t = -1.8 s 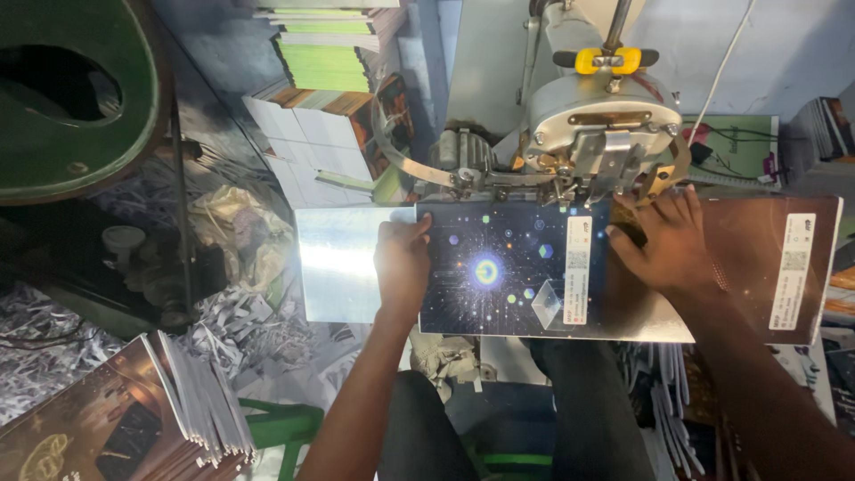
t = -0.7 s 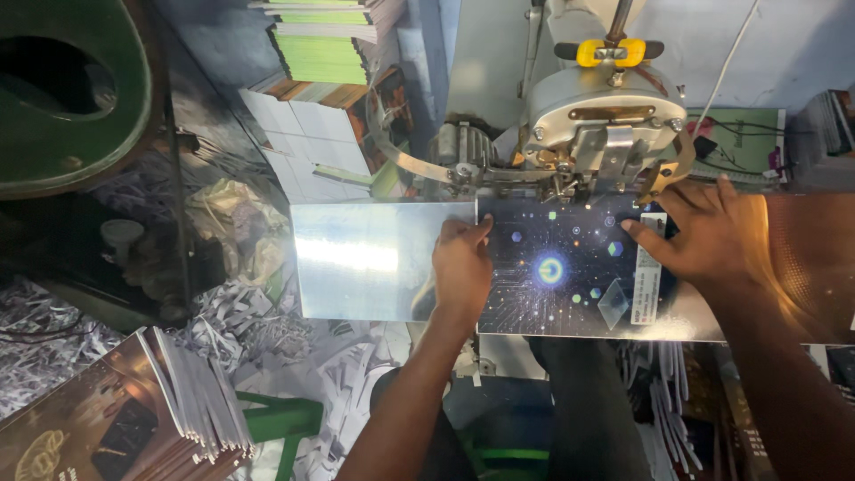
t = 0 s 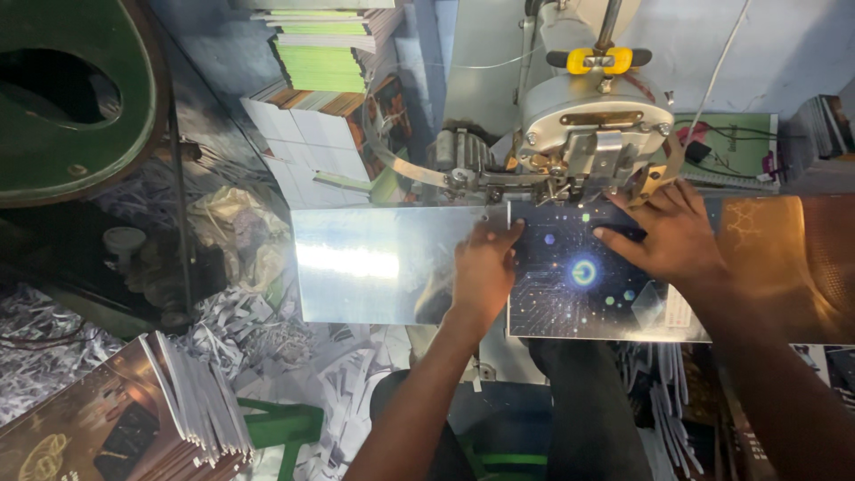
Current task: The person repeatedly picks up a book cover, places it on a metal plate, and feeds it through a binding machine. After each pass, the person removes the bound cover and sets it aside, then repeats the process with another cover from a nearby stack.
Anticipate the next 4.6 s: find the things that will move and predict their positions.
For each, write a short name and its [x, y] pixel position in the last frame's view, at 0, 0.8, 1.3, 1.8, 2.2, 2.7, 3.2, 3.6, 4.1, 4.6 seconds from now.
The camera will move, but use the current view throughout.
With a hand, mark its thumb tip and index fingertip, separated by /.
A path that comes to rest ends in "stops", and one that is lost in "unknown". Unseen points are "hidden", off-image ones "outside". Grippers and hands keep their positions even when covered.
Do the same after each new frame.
long blue and brown notebook: [721, 267] [753, 271] [735, 269] [805, 287] outside outside [801, 397] [793, 398] stops
left hand: [507, 254]/[522, 223] [531, 266]/[545, 240] [525, 265]/[541, 239] [530, 271]/[546, 238] [535, 279]/[546, 243] [536, 281]/[549, 242] [537, 281]/[551, 244] [540, 281]/[552, 242] [491, 271]/[479, 263] [431, 274]/[416, 243]
right hand: [602, 240]/[613, 192] [633, 244]/[643, 205] [730, 252]/[707, 194] [826, 253]/[826, 206] outside outside [761, 386]/[781, 357] [801, 346]/[831, 312] [669, 288]/[671, 256] [507, 279]/[492, 250]

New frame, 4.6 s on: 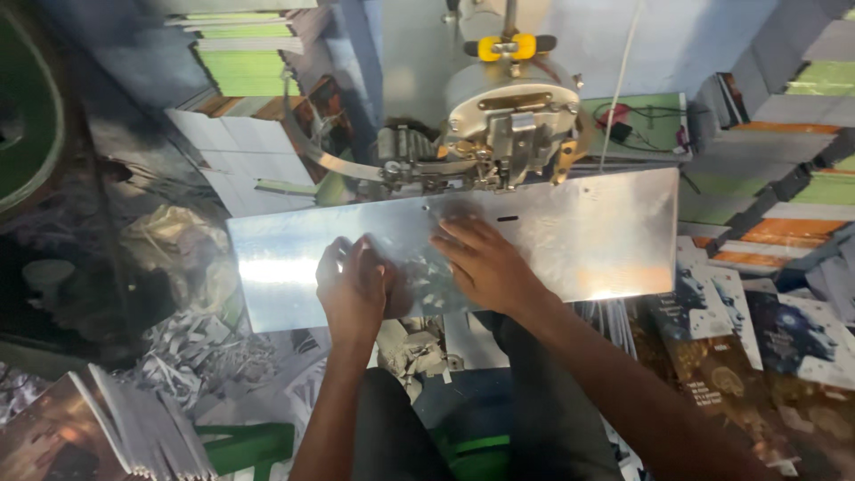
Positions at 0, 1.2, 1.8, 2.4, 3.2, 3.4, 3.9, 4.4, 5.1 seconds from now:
long blue and brown notebook: [53, 438] [53, 438] outside outside outside outside outside outside outside
left hand: [380, 270]/[361, 240] [203, 412]/[180, 385] outside [176, 476]/[144, 467] [256, 469]/[225, 452] [242, 477]/[239, 447] [182, 373]/[181, 361] [164, 387]/[157, 378] [128, 388]/[112, 383]
right hand: [452, 266]/[434, 239] [366, 246]/[354, 199] [366, 247]/[354, 202] [367, 245]/[356, 201] [263, 416]/[255, 412] [276, 410]/[267, 394] [291, 401]/[280, 384] [291, 404]/[301, 357] [329, 395]/[330, 401]

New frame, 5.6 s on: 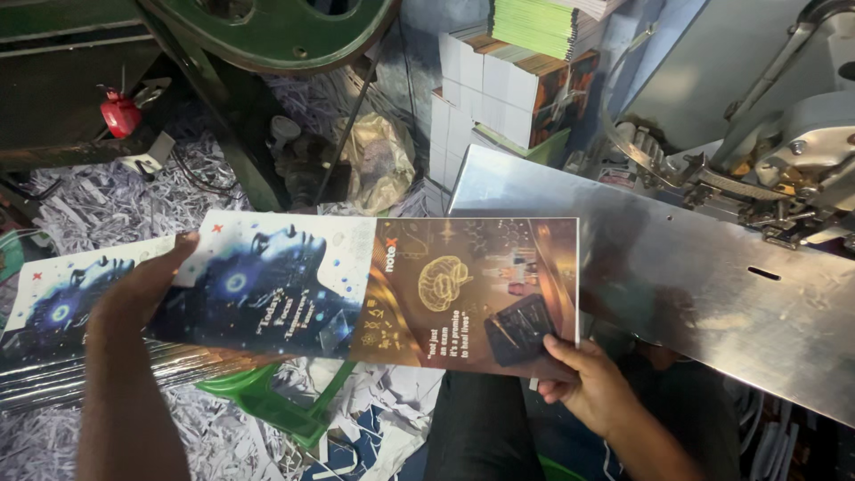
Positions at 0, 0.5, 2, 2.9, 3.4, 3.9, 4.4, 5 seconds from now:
long blue and brown notebook: [367, 290] [369, 261] [380, 135] [488, 212] [532, 231] [565, 243] [571, 249] [577, 251]
left hand: [192, 234]/[186, 246] [156, 257]/[154, 226] [200, 10]/outside [368, 122]/[372, 106] [403, 135]/[409, 119] [434, 145]/[438, 128] [442, 148]/[447, 131] [445, 152]/[441, 132]
right hand: [555, 341]/[540, 349] [577, 305]/[559, 306] [593, 219]/[582, 216] [683, 239]/[677, 250] [742, 262]/[731, 269] [795, 275]/[795, 281] [785, 297]/[817, 251] [796, 303]/[831, 255]

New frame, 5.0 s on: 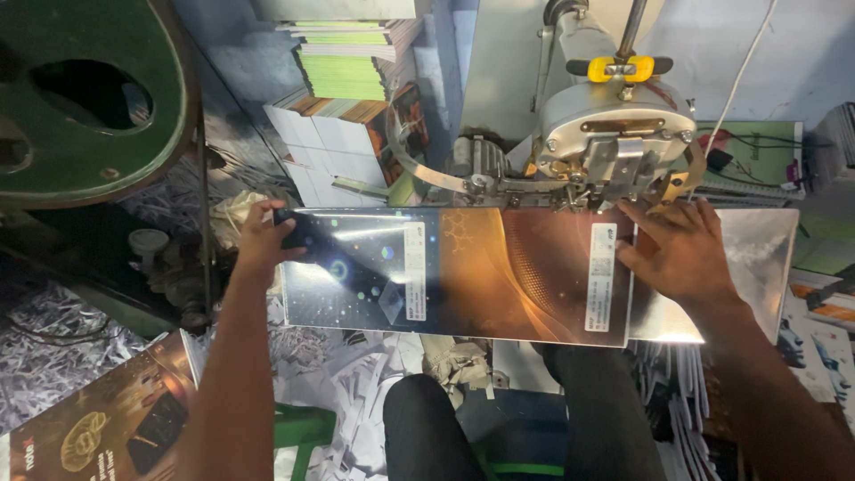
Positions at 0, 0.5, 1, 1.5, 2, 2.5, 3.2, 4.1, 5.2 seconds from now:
long blue and brown notebook: [441, 274] [479, 274] [499, 270] [523, 269] [550, 270] [582, 270] [619, 270] [694, 272] [749, 270]
left hand: [291, 224]/[281, 206] [326, 223]/[318, 205] [342, 223]/[331, 205] [365, 222]/[354, 203] [390, 222]/[377, 203] [413, 235]/[404, 215] [435, 245]/[433, 224] [493, 248]/[496, 219] [549, 260]/[552, 222]
right hand: [619, 252]/[626, 203] [666, 252]/[677, 202] [684, 249]/[696, 203] [599, 244]/[617, 201] [626, 244]/[648, 204] [592, 243]/[609, 199] [617, 244]/[640, 204] [622, 243]/[642, 200] [624, 244]/[640, 200]

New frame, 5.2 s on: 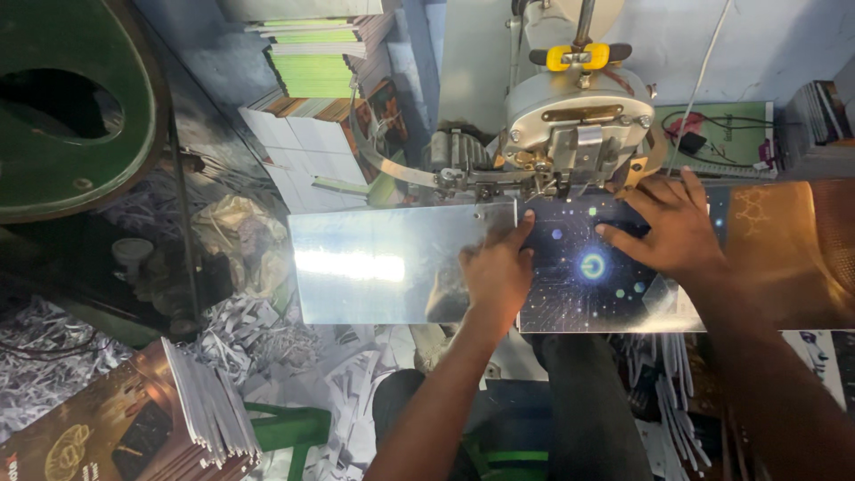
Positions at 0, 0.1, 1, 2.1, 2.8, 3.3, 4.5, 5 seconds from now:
long blue and brown notebook: [721, 257] [724, 258] [750, 261] outside [783, 377] [783, 387] [783, 387] hidden
left hand: [529, 254]/[531, 216] [529, 255]/[532, 216] [529, 265]/[533, 227] [533, 274]/[533, 232] [533, 277]/[533, 234] [528, 279]/[528, 237] [384, 299]/[367, 279] [220, 417]/[149, 396]
right hand: [602, 236]/[617, 191] [605, 237]/[619, 191] [746, 236]/[726, 182] outside [744, 363]/[755, 328] [743, 294]/[753, 257] [407, 249]/[401, 200] [396, 252]/[393, 206]

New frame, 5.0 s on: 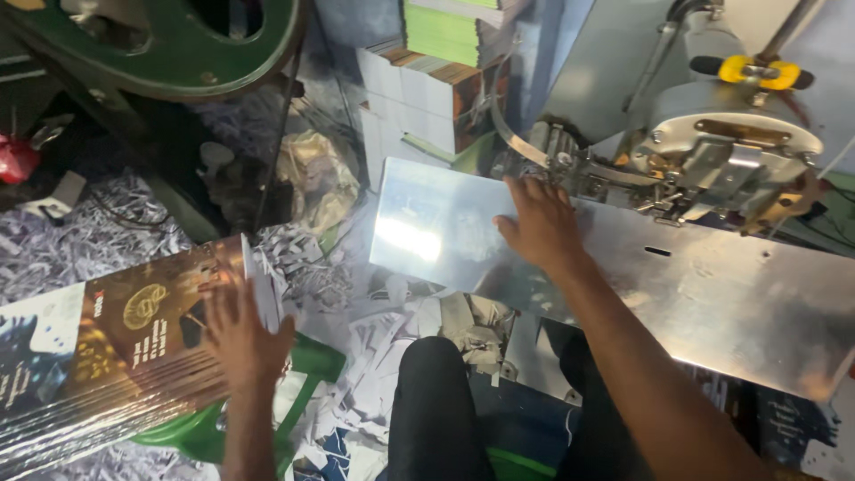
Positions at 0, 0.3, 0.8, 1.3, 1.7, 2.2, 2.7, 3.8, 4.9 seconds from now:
long blue and brown notebook: [83, 334] [84, 336] [90, 339] [106, 351] [140, 357] [181, 357] [220, 348] [268, 333] [298, 290]
left hand: [293, 318]/[243, 278] [275, 340]/[220, 304] [264, 350]/[243, 316] [260, 363]/[250, 340] [310, 370]/[299, 347] [336, 370]/[338, 341] [309, 267]/[304, 256] [231, 261]/[230, 272] [109, 267]/[98, 249]
right hand: [499, 220]/[510, 176] [499, 221]/[510, 177] [502, 220]/[513, 176] [502, 221]/[514, 176] [409, 298]/[415, 283] [359, 339]/[355, 314] [391, 323]/[390, 296] [465, 333]/[455, 348] [590, 259]/[538, 299]

